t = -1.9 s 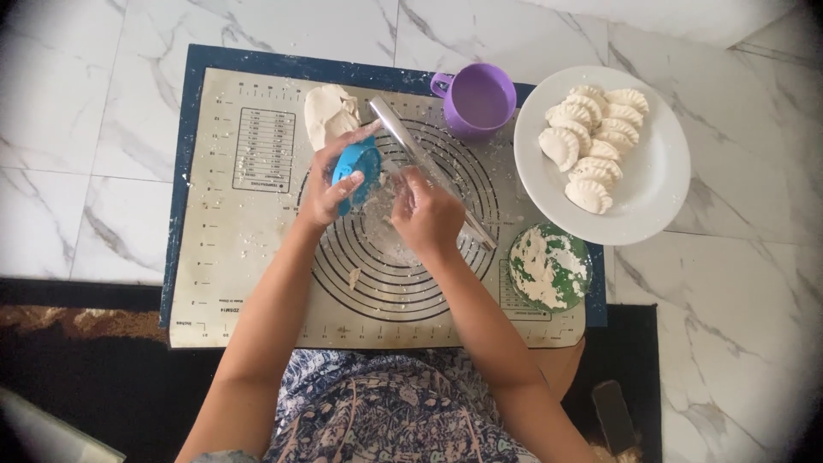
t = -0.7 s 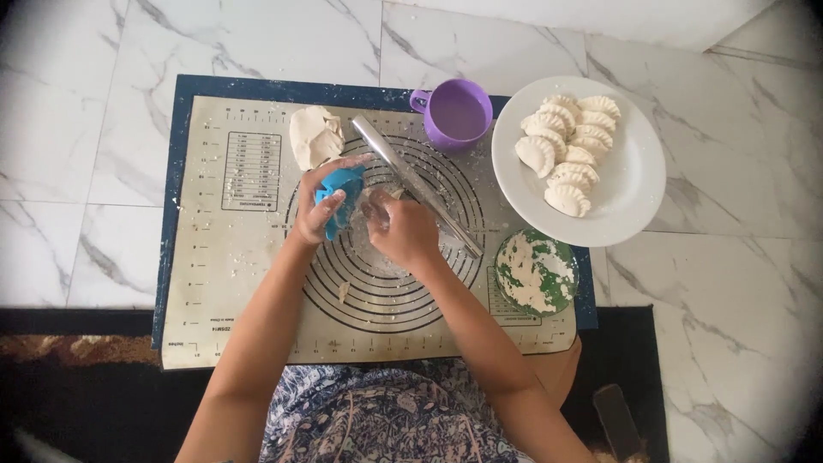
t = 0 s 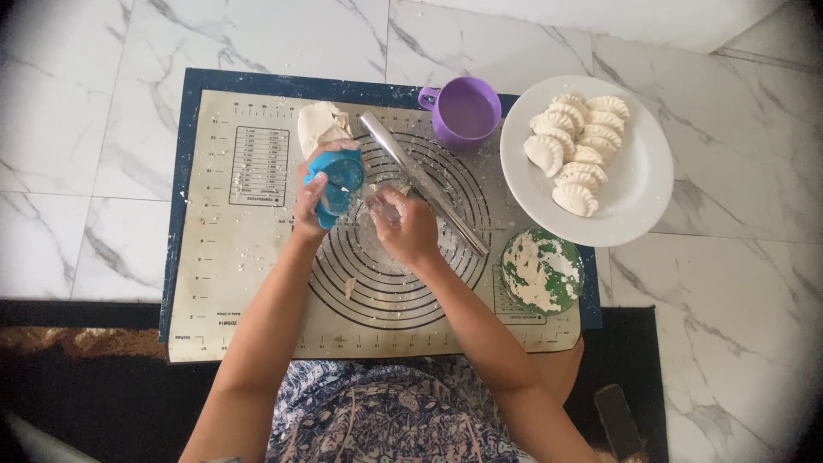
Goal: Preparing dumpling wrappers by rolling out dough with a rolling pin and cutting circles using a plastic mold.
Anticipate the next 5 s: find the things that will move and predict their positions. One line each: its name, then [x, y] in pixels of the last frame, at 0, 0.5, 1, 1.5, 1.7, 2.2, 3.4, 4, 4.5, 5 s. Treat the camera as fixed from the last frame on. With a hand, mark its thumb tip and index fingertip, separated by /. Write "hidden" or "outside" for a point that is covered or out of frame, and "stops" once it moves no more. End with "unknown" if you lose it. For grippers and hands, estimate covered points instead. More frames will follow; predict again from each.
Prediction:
blue plastic dumpling mold: [337, 180] [354, 174] [373, 184] [379, 182] [377, 179] [360, 176] [369, 178] stops
left hand: [324, 180]/[349, 148] [336, 169]/[353, 109] [333, 155]/[394, 142] [338, 162]/[396, 145] [341, 160]/[396, 146] [310, 152]/[371, 131] [332, 153]/[384, 141] [325, 160]/[373, 142] [342, 167]/[382, 148] [351, 169]/[382, 147]
right hand: [372, 211]/[372, 203] [373, 199]/[391, 197] [381, 195]/[383, 197] [385, 193]/[386, 195] [381, 195]/[382, 197] [374, 203]/[370, 207] [372, 202]/[377, 231] [373, 205]/[373, 222] [377, 203]/[378, 233] [379, 198]/[385, 230]

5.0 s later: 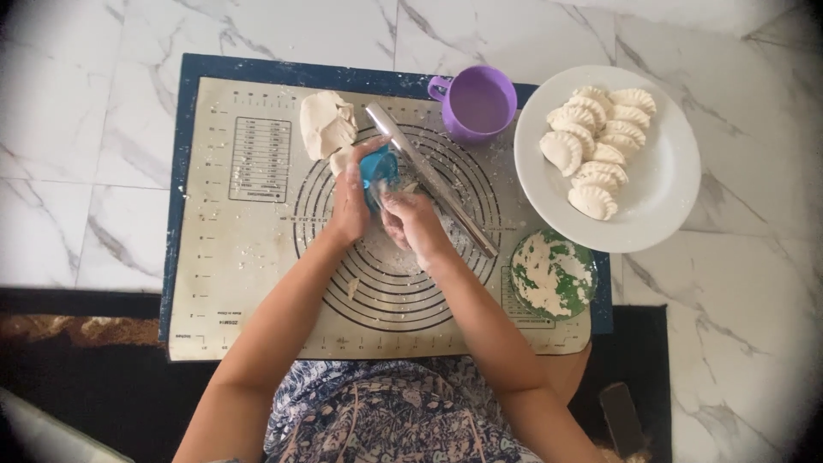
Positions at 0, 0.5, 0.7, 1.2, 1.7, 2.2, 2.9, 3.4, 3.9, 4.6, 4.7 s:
left hand: [355, 165]/[388, 141] [323, 154]/[370, 131] [336, 163]/[380, 141] [336, 160]/[382, 142] [358, 164]/[396, 149] [338, 152]/[390, 135] [349, 151]/[394, 143] [357, 157]/[400, 146] [345, 161]/[392, 139] [351, 154]/[388, 146] [360, 151]/[413, 150]
right hand: [383, 195]/[390, 228] [370, 200]/[389, 197] [377, 196]/[383, 191] [376, 194]/[379, 195] [373, 199]/[382, 203] [384, 190]/[391, 199] [384, 189]/[391, 201] [383, 195]/[391, 201] [382, 193]/[386, 200] [375, 195]/[386, 195] [372, 197]/[378, 200]

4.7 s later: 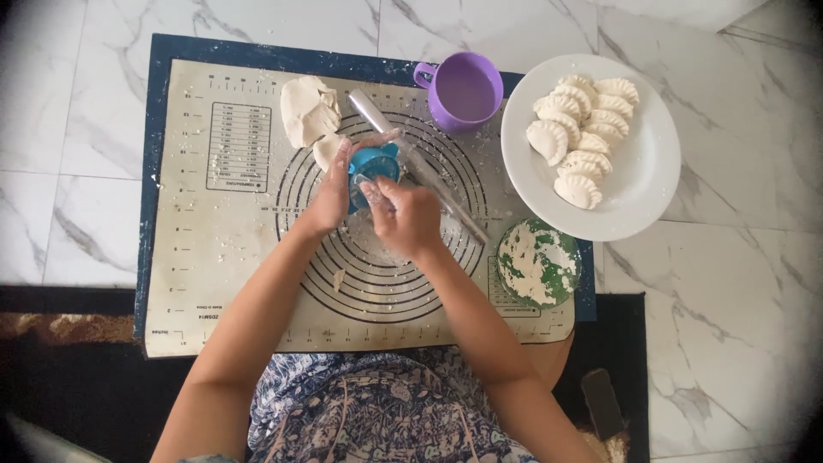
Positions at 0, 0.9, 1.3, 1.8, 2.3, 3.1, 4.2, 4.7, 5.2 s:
blue plastic dumpling mold: [373, 170] [370, 163] [371, 158] [363, 156] [362, 162] [364, 164] [359, 164] [345, 156] [357, 162]
clear plastic knife: [365, 186] [370, 181] [366, 180] [365, 184] [373, 183] [366, 194] [357, 194] [387, 171] [387, 175]
left hand: [352, 140]/[406, 139] [333, 140]/[389, 124] [336, 132]/[387, 120] [333, 148]/[374, 126] [328, 150]/[381, 128] [331, 160]/[379, 131] [325, 150]/[378, 130] [318, 149]/[356, 111] [357, 162]/[373, 132]
right hand: [363, 188]/[369, 191] [370, 182]/[368, 188] [369, 184]/[374, 188] [366, 187]/[369, 192] [375, 183]/[376, 192] [366, 199]/[367, 194] [357, 195]/[358, 206] [392, 190]/[399, 175] [393, 186]/[395, 175]

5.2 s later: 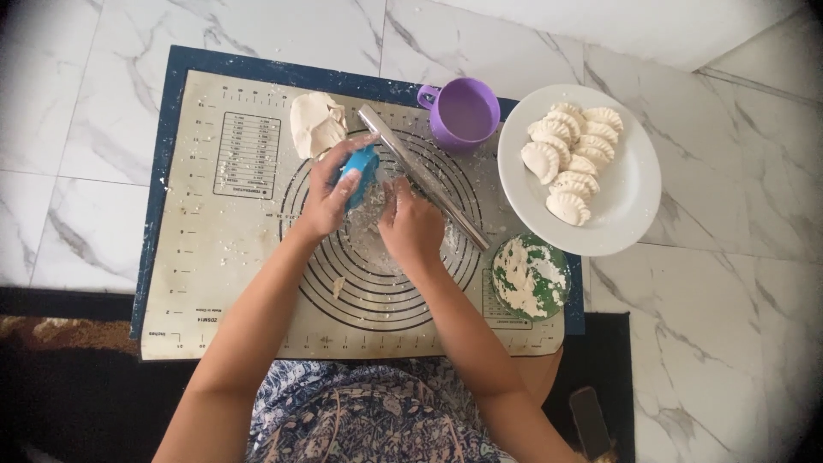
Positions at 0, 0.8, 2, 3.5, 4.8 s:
blue plastic dumpling mold: [360, 174] [360, 183] [339, 170] [343, 191] [370, 203]
clear plastic knife: [387, 188] [383, 199] [380, 197] [359, 215] [363, 223]
left hand: [360, 173]/[376, 145] [364, 181]/[380, 161] [320, 155]/[357, 128] [346, 165]/[361, 169] [350, 189]/[360, 177]
right hand: [392, 198]/[394, 188] [385, 205]/[384, 210] [371, 199]/[389, 196] [363, 221]/[362, 214] [361, 218]/[376, 234]

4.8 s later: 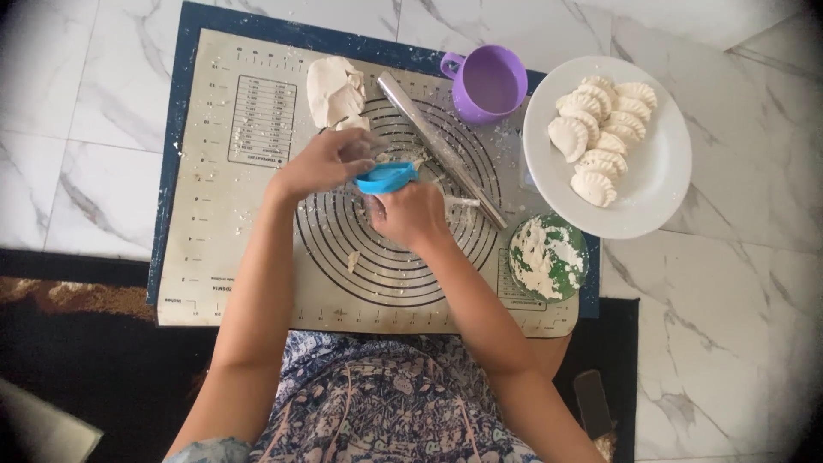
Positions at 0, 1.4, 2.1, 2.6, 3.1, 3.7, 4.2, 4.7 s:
blue plastic dumpling mold: [386, 177] [388, 156] [391, 159] [383, 155] [384, 153] [375, 153] [380, 156] [383, 156]
clear plastic knife: [378, 198] [397, 158] [394, 161] [389, 160] [388, 162] [393, 154] [388, 158] [388, 164]
left hand: [366, 162]/[376, 150] [386, 131]/[398, 124] [383, 143]/[399, 124] [374, 135]/[399, 120] [375, 139]/[399, 119] [361, 133]/[384, 109] [376, 141]/[397, 119] [374, 142]/[399, 123]
right hand: [376, 193]/[391, 210] [395, 161]/[396, 171] [390, 165]/[392, 168] [390, 165]/[392, 171] [390, 168]/[394, 167] [394, 157]/[390, 193] [390, 163]/[383, 187] [385, 166]/[387, 198]

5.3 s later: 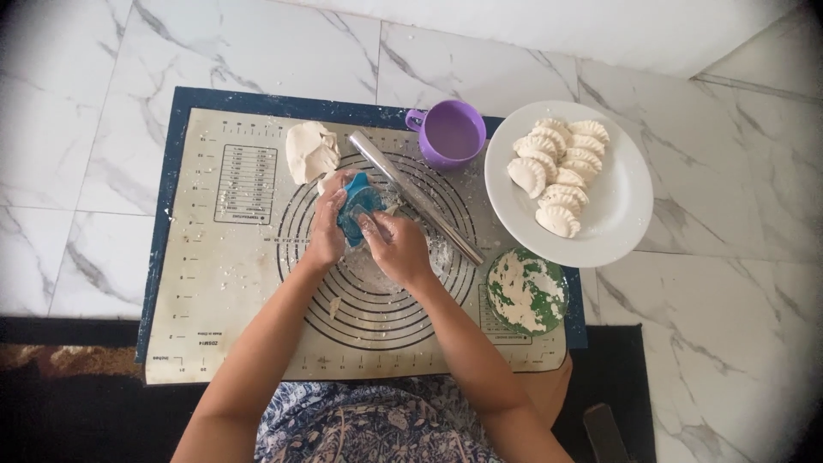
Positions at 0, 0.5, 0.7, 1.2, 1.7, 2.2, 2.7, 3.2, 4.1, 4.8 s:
blue plastic dumpling mold: [359, 207] [363, 208] [361, 209] [279, 163] [251, 174] [235, 187] [244, 167] [248, 160] [258, 164] [258, 172]
clear plastic knife: [361, 217] [361, 221] [360, 223] [377, 197] [385, 198] hidden hidden hidden hidden hidden
small piece of dough: [327, 183] [327, 183] [327, 183] [327, 183] [327, 183] [327, 183] [312, 168] [308, 151] [341, 192] [356, 190]
left hand: [350, 197]/[375, 173] [348, 197]/[370, 176] [351, 194]/[369, 173] [240, 159]/[258, 158] [240, 166]/[202, 161] [301, 166]/[302, 144] [261, 151]/[239, 138] [264, 146]/[242, 134] [266, 148]/[259, 142] [275, 158]/[265, 156]
right hand: [365, 221]/[364, 238] [361, 223]/[361, 233] [361, 226]/[361, 236] [381, 218]/[386, 201] [394, 218]/[394, 187] [347, 214]/[360, 173] [336, 193]/[341, 170] [337, 182]/[339, 172] [368, 215]/[364, 206] [381, 206]/[381, 197]

